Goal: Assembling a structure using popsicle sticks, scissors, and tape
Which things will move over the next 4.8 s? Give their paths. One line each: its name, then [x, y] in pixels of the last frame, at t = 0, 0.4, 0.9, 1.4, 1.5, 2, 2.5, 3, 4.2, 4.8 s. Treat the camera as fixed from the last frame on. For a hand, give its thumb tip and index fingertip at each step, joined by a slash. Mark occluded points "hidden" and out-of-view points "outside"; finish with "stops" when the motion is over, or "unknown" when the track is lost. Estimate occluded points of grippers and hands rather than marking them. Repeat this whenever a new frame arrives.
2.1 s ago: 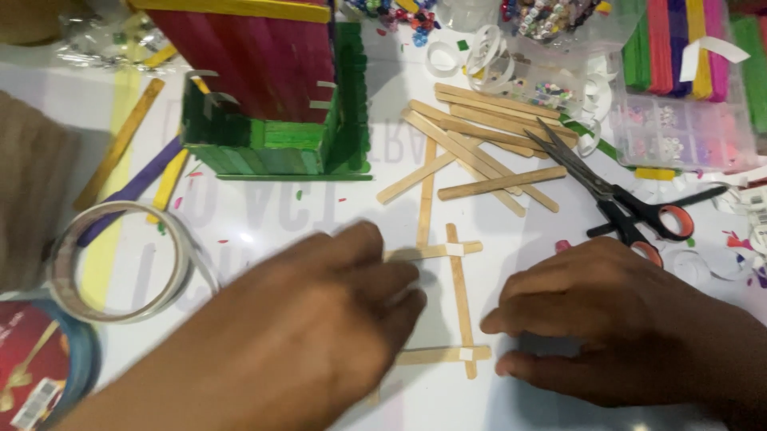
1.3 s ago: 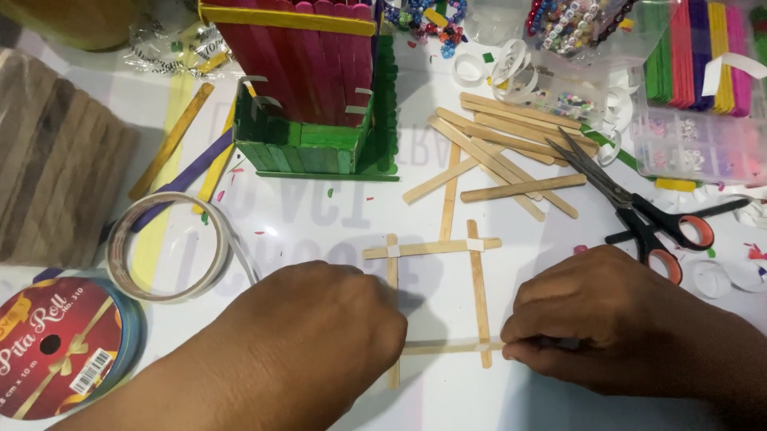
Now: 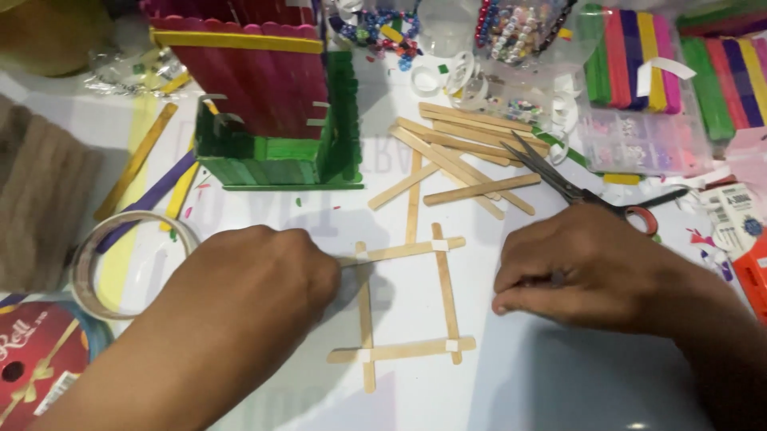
plain popsicle stick with white tape tabs: [399, 251] [399, 252] [409, 252] [412, 247] [410, 245] [415, 241] [410, 245] [421, 248] [452, 255] [465, 251]
plain wooden popsicle stick: [447, 293] [446, 294] [493, 309] [494, 313] [493, 311] [497, 303] [498, 304] [518, 328] stops
plain wooden popsicle stick: [366, 317] [366, 317] [414, 339] [420, 325] [421, 328] [418, 309] [420, 321] [438, 267] stops
left hand: [285, 290]/[295, 303] [327, 294]/[326, 310] [394, 324]/[368, 335] [403, 306]/[371, 316] [425, 306]/[384, 310] [378, 241]/[371, 239] [420, 295]/[379, 306] [328, 256]/[330, 255] [428, 259]/[413, 288] [427, 256]/[418, 279]
right hand: [496, 304]/[509, 307] [462, 301]/[453, 297] [496, 319]/[504, 324] [499, 311]/[505, 312] [491, 312]/[499, 310] [512, 268]/[514, 267] [489, 296]/[491, 288] [482, 249]/[472, 225] [530, 247]/[525, 262] [515, 252]/[516, 259]

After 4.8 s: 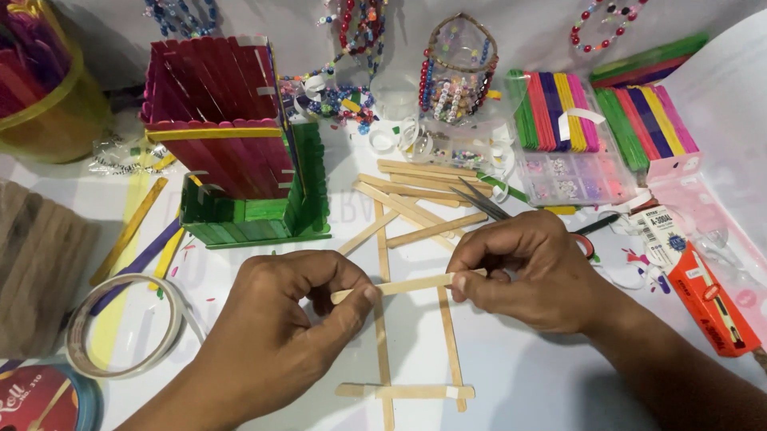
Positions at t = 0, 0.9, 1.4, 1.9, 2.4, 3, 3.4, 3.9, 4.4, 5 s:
plain popsicle stick with white tape tabs: [409, 285] [383, 300] [422, 351] [407, 329] [413, 341] [417, 337] [414, 335] [416, 334] [413, 331] [414, 346]
left hand: [369, 292]/[365, 313] [396, 296]/[407, 332] [427, 350]/[433, 385] [415, 346]/[430, 296] [421, 354]/[440, 304] [421, 350]/[444, 298] [418, 349]/[436, 288] [418, 348]/[442, 298] [418, 346]/[440, 298] [421, 361]/[444, 322]
right hand: [449, 282]/[451, 289] [431, 295]/[427, 289] [431, 328]/[447, 325] [423, 299]/[461, 312] [436, 320]/[441, 324] [432, 321]/[441, 324] [436, 316]/[437, 320] [445, 331]/[434, 328] [433, 304]/[449, 298] [433, 315]/[437, 309]

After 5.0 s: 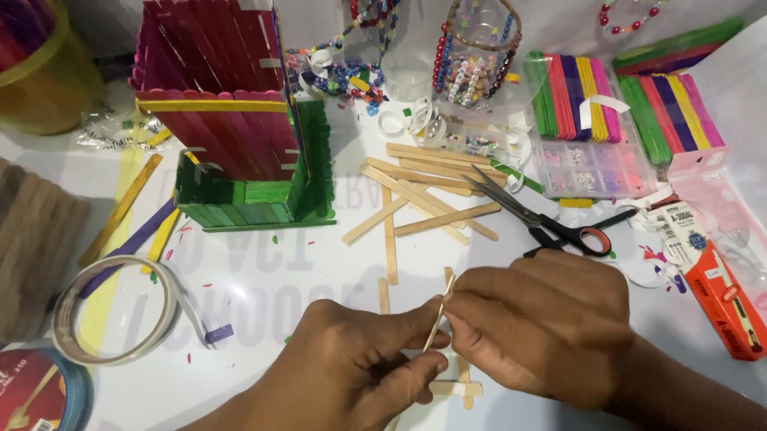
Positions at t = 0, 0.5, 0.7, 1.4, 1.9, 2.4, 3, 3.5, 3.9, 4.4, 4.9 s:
plain popsicle stick with white tape tabs: [428, 345] [435, 353] [435, 349] [426, 346] [429, 344] [427, 342] [432, 340] [434, 340] [419, 327] [425, 338] [445, 319]
left hand: [436, 362]/[461, 320] [441, 371]/[467, 326] [441, 363]/[468, 323] [434, 357]/[457, 324] [438, 359]/[464, 329] [438, 357]/[463, 319] [442, 356]/[466, 306] [442, 359]/[468, 311] [422, 339]/[447, 283] [430, 352]/[456, 300] [440, 380]/[446, 313]
right hand: [449, 312]/[453, 305] [457, 348]/[464, 316] [457, 338]/[482, 331] [453, 315]/[448, 310] [444, 312]/[466, 323] [467, 336]/[461, 333] [456, 347]/[458, 337] [447, 344]/[438, 341] [460, 298]/[467, 289] [457, 297]/[456, 302] [445, 329]/[457, 314]

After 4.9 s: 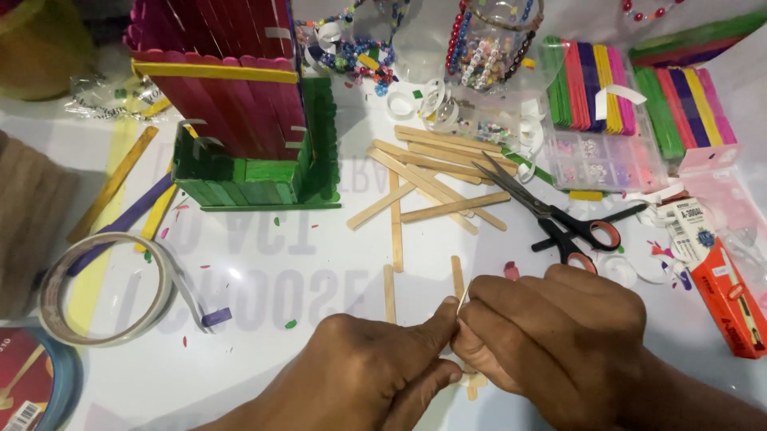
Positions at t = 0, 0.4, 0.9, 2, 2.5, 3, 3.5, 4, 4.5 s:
plain popsicle stick with white tape tabs: [458, 311] [446, 340] [444, 349] [455, 335] [442, 306] [427, 302] [446, 316] [450, 324] [455, 325]
left hand: [451, 374]/[458, 305] [451, 353]/[475, 322] [454, 348]/[480, 308] [457, 356]/[474, 290] [448, 327]/[454, 272] [437, 320]/[436, 273] [457, 335]/[466, 292] [457, 342]/[458, 302] [460, 347]/[460, 288]
right hand: [457, 322]/[472, 306] [488, 303]/[503, 310] [464, 290]/[463, 263] [487, 337]/[490, 331] [541, 390]/[554, 389] [408, 340]/[413, 340] [466, 297]/[466, 287] [469, 311]/[464, 314] [505, 318]/[490, 347]

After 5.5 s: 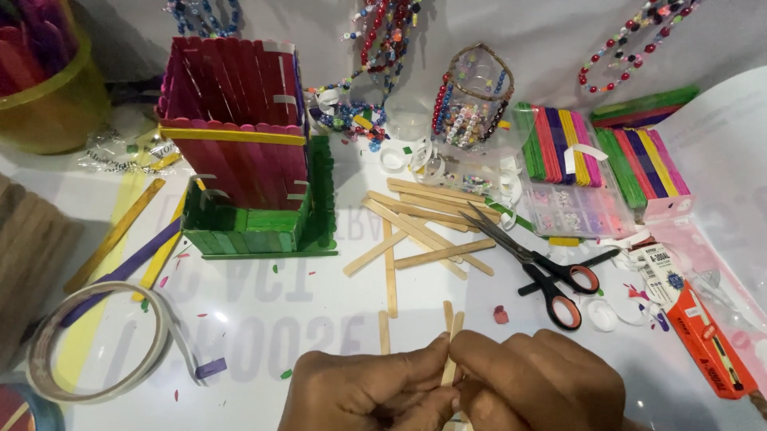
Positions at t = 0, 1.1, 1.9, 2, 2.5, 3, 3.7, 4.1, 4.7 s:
plain popsicle stick with white tape tabs: [448, 375] [448, 376] [449, 375] [447, 373] [434, 365] [440, 368] [447, 378] [451, 378] [455, 382]
left hand: [455, 397]/[448, 338] [457, 401]/[452, 336] [457, 393]/[458, 333] [451, 385]/[456, 327] [441, 376]/[447, 325] [447, 384]/[453, 327] [459, 395]/[459, 336] [463, 417]/[464, 343] [460, 413]/[472, 355]
right hand: [478, 362]/[456, 350] [484, 361]/[459, 358] [479, 362]/[463, 358] [461, 356]/[478, 379] [469, 344]/[469, 339] [464, 347]/[453, 349] [467, 344]/[465, 343] [467, 356]/[475, 358] [483, 376]/[472, 364]

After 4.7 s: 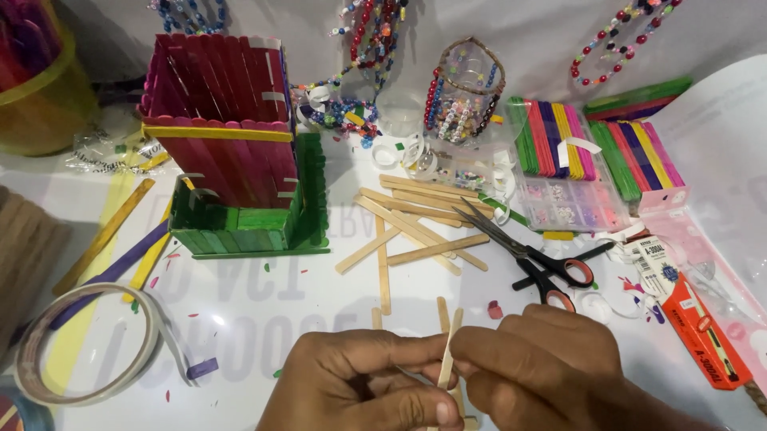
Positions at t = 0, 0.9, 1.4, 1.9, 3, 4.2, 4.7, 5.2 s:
plain popsicle stick with white tape tabs: [443, 378] [449, 382] [444, 383] [448, 385] [442, 381] [448, 396] [452, 397] [434, 374]
left hand: [449, 409]/[462, 351] [461, 414]/[461, 353] [455, 413]/[455, 347] [463, 415]/[454, 349] [452, 411]/[448, 344] [461, 428]/[460, 370] [460, 429]/[463, 375] [446, 396]/[443, 343]
right hand: [470, 372]/[460, 360] [474, 363]/[464, 368] [462, 376]/[458, 389] [454, 394]/[456, 395] [460, 388]/[442, 369] [460, 374]/[473, 370] [474, 396]/[476, 372] [492, 285]/[526, 302]

